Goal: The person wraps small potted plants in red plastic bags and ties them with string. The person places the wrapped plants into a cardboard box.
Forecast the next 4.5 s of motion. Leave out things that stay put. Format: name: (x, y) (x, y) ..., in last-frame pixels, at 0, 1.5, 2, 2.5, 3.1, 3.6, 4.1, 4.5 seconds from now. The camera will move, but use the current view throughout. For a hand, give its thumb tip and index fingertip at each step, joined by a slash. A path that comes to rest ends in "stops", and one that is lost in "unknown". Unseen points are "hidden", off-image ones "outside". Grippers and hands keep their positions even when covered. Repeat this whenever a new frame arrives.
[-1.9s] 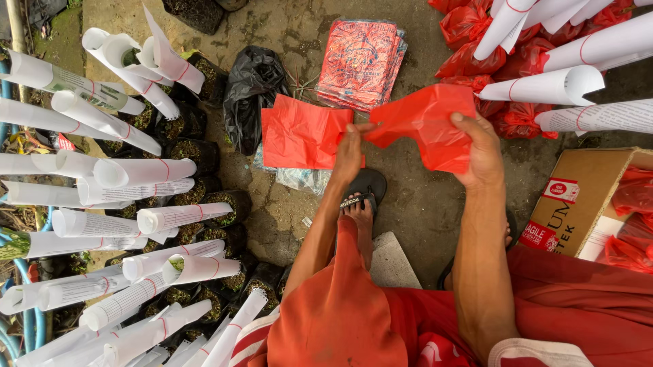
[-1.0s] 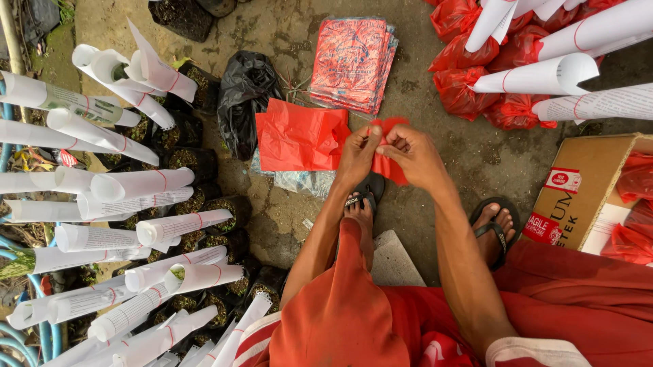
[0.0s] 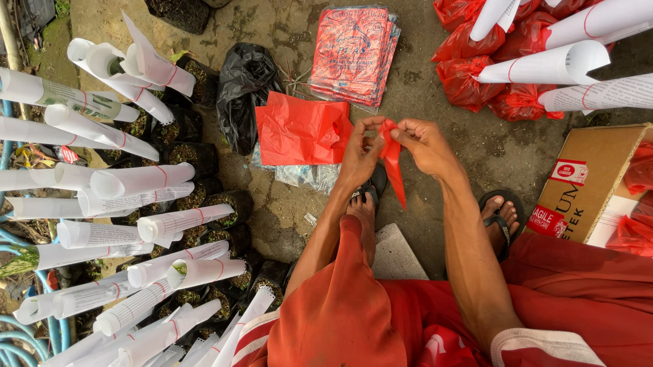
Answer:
red plastic bag: (391, 155) (391, 125) (405, 124) (368, 98) (371, 115) (403, 135) (396, 132) (370, 132)
left hand: (385, 135)/(383, 120) (387, 140)/(387, 131) (392, 133)/(390, 135) (365, 113)/(371, 111) (322, 109)/(326, 109) (383, 146)/(372, 120) (357, 128)/(352, 112) (330, 127)/(330, 123)
right hand: (394, 131)/(390, 138) (394, 125)/(385, 130) (399, 121)/(397, 127) (411, 114)/(405, 117) (412, 116)/(429, 130) (428, 112)/(428, 106) (437, 110)/(438, 107) (415, 120)/(405, 116)

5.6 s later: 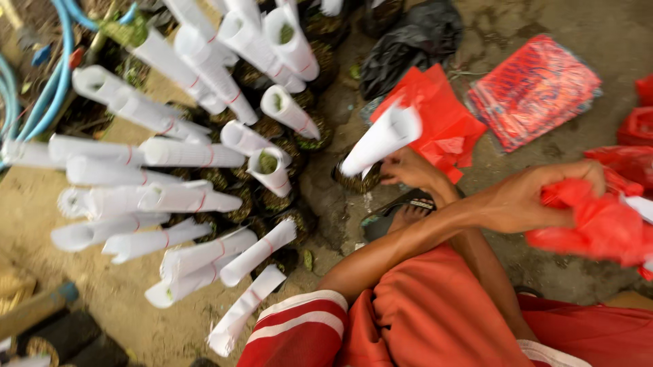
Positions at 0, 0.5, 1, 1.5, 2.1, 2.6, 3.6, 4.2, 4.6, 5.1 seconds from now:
red plastic bag: (592, 224) (497, 173) (512, 207) (526, 185) (526, 199) (567, 192) (555, 182) (545, 197) (579, 197) (615, 208)
potted plant in white paper sleeve: (375, 148) outside (624, 224) (609, 211) (561, 192) (563, 221) (597, 194) (614, 187) (592, 214) (651, 206)
left hand: (580, 223)/(593, 200) (500, 157)/(501, 157) (522, 167)/(509, 168) (527, 174)/(533, 167) (543, 154)/(527, 154) (574, 155)/(553, 156) (528, 171)/(547, 149) (518, 175)/(549, 157) (575, 189)/(562, 166) (606, 194)/(608, 181)
right hand: (382, 168)/(379, 168) outside (572, 230)/(562, 222) (555, 212)/(548, 214) (558, 209)/(554, 204) (626, 208)/(622, 214) (570, 203)/(559, 209) (558, 212)/(550, 212) (598, 231)/(634, 230) (647, 236)/(648, 227)

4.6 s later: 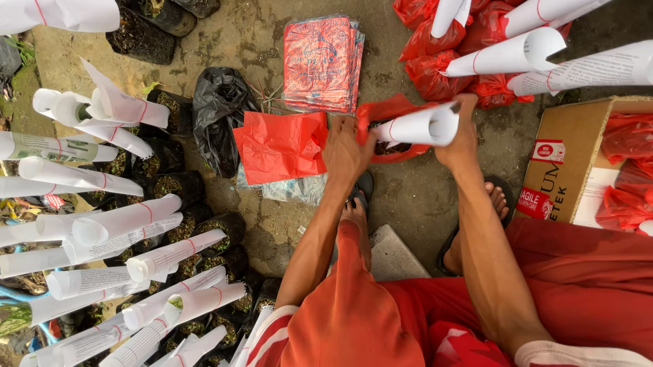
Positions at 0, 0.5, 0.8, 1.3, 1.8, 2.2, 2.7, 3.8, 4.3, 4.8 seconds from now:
red plastic bag: (391, 127) (398, 128) (390, 123) (391, 121) (387, 118) (389, 118) (387, 118) (390, 117) (388, 114) (384, 116)
potted plant in white paper sleeve: (410, 128) (412, 106) (418, 113) (417, 101) (419, 108) (418, 113) (421, 109) (422, 110) (423, 113) (410, 110)
left hand: (375, 131)/(356, 123) (376, 133)/(370, 121) (390, 149)/(398, 137) (391, 133)/(393, 122) (394, 141)/(391, 123) (396, 143)/(389, 126) (391, 139)/(390, 130) (372, 127)/(368, 131) (399, 137)/(405, 131) (394, 135)/(394, 131)
right hand: (432, 130)/(447, 107) (440, 119)/(434, 114) (413, 143)/(417, 135) (406, 150)/(402, 142) (402, 140)/(400, 135) (401, 130)/(401, 128) (404, 134)/(398, 132) (419, 117)/(418, 110) (419, 127)/(428, 114) (411, 124)/(412, 117)

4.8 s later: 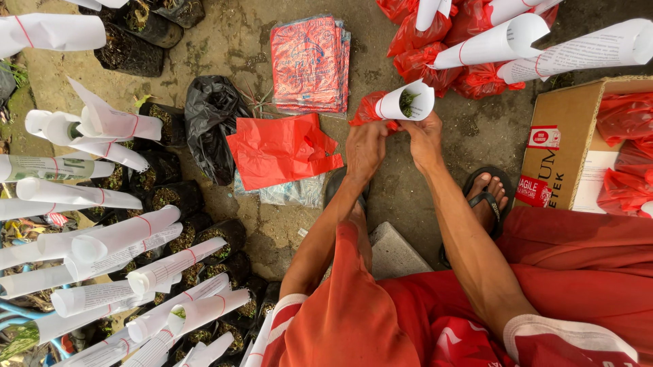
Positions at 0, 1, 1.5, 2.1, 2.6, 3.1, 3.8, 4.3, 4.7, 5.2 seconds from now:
red plastic bag: (372, 112) (375, 113) (371, 112) (375, 112) (378, 116) (381, 115) (387, 84) (377, 71) stops
potted plant in white paper sleeve: (398, 105) (405, 105) (401, 108) (403, 110) (410, 107) (409, 107) (398, 48) (377, 32) stops
red plastic bag: (283, 150) (283, 150) (283, 150) (283, 150) (283, 150) (283, 150) (283, 150) (280, 160) (296, 157) (322, 156)
left hand: (383, 131)/(383, 128) (382, 129)/(378, 117) (383, 130)/(374, 121) (379, 129)/(368, 125) (390, 139)/(374, 130) (372, 124)/(359, 121) (363, 135)/(358, 123) (302, 163)/(308, 166) (314, 162)/(318, 166) (340, 158)/(337, 159)
right hand: (400, 119)/(400, 111) (390, 139)/(387, 130) (390, 123)/(391, 121) (390, 130)/(389, 126) (395, 125)/(388, 126) (413, 115)/(412, 108) (382, 113)/(395, 101) (339, 151)/(341, 150) (325, 175)/(339, 153) (348, 156)/(350, 159)

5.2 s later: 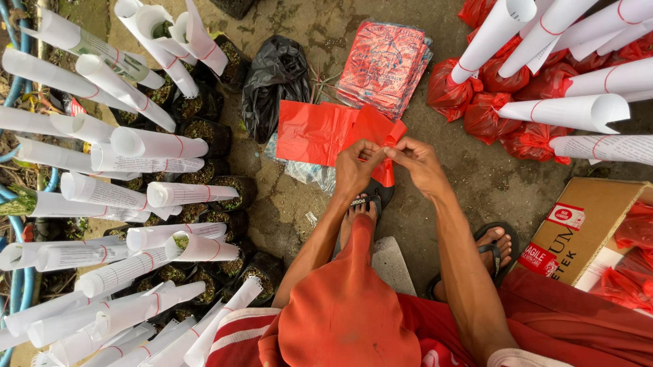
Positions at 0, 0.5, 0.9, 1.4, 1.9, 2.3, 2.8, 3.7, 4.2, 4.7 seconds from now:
red plastic bag: (374, 141) (376, 144) (391, 151) (395, 151) (403, 170) (410, 176) (425, 183) (403, 166) (407, 163) (409, 157)
potted plant in white paper sleeve: (204, 194) (204, 194) (204, 194) (204, 194) (204, 194) (204, 194) (305, 146) (474, 174) (458, 140) (437, 158)
left hand: (384, 151)/(379, 153) (338, 131)/(342, 138) (372, 158)/(360, 144) (378, 153)/(376, 132) (382, 153)/(365, 137) (234, 205)/(250, 200) (319, 185)/(328, 195) (394, 176)/(383, 150) (396, 158)/(386, 144) (399, 152)/(384, 147)
right hand: (391, 153)/(391, 157) (417, 148)/(422, 139) (433, 144)/(433, 135) (425, 145)/(437, 127) (431, 152)/(445, 154) (417, 154)/(441, 138) (372, 167)/(372, 167) (462, 181)/(454, 182) (442, 169)/(434, 173) (443, 168)/(453, 157)

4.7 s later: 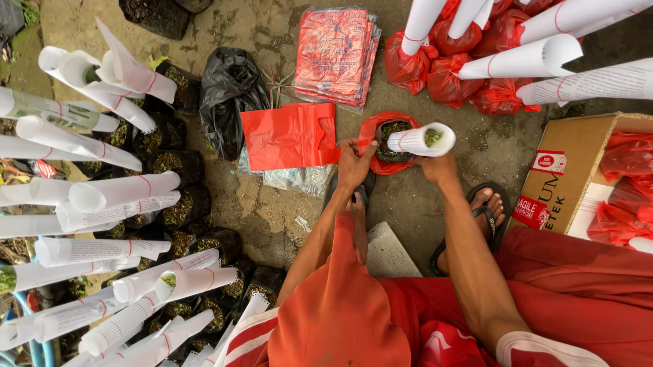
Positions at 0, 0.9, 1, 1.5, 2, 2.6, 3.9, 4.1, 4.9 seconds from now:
red plastic bag: (386, 145) (386, 139) (388, 136) (401, 139) (397, 135) (392, 135) (393, 138) stops
potted plant in white paper sleeve: (411, 141) (418, 140) (419, 136) (426, 119) (430, 125) (426, 127) (422, 141) (425, 141) (428, 139)
left hand: (373, 142)/(358, 140) (395, 173)/(401, 164) (397, 169)/(410, 158) (408, 152)/(416, 140) (396, 161)/(402, 146) (399, 165)/(409, 143) (393, 162)/(387, 152) (390, 163)/(391, 153) (408, 171)/(393, 162)
right hand: (421, 147)/(429, 134) (432, 130)/(435, 128) (436, 128)/(442, 126) (421, 153)/(427, 148) (413, 173)/(405, 163) (404, 167)/(402, 161) (400, 164)/(400, 156) (405, 163)/(404, 157) (406, 157)/(404, 153)

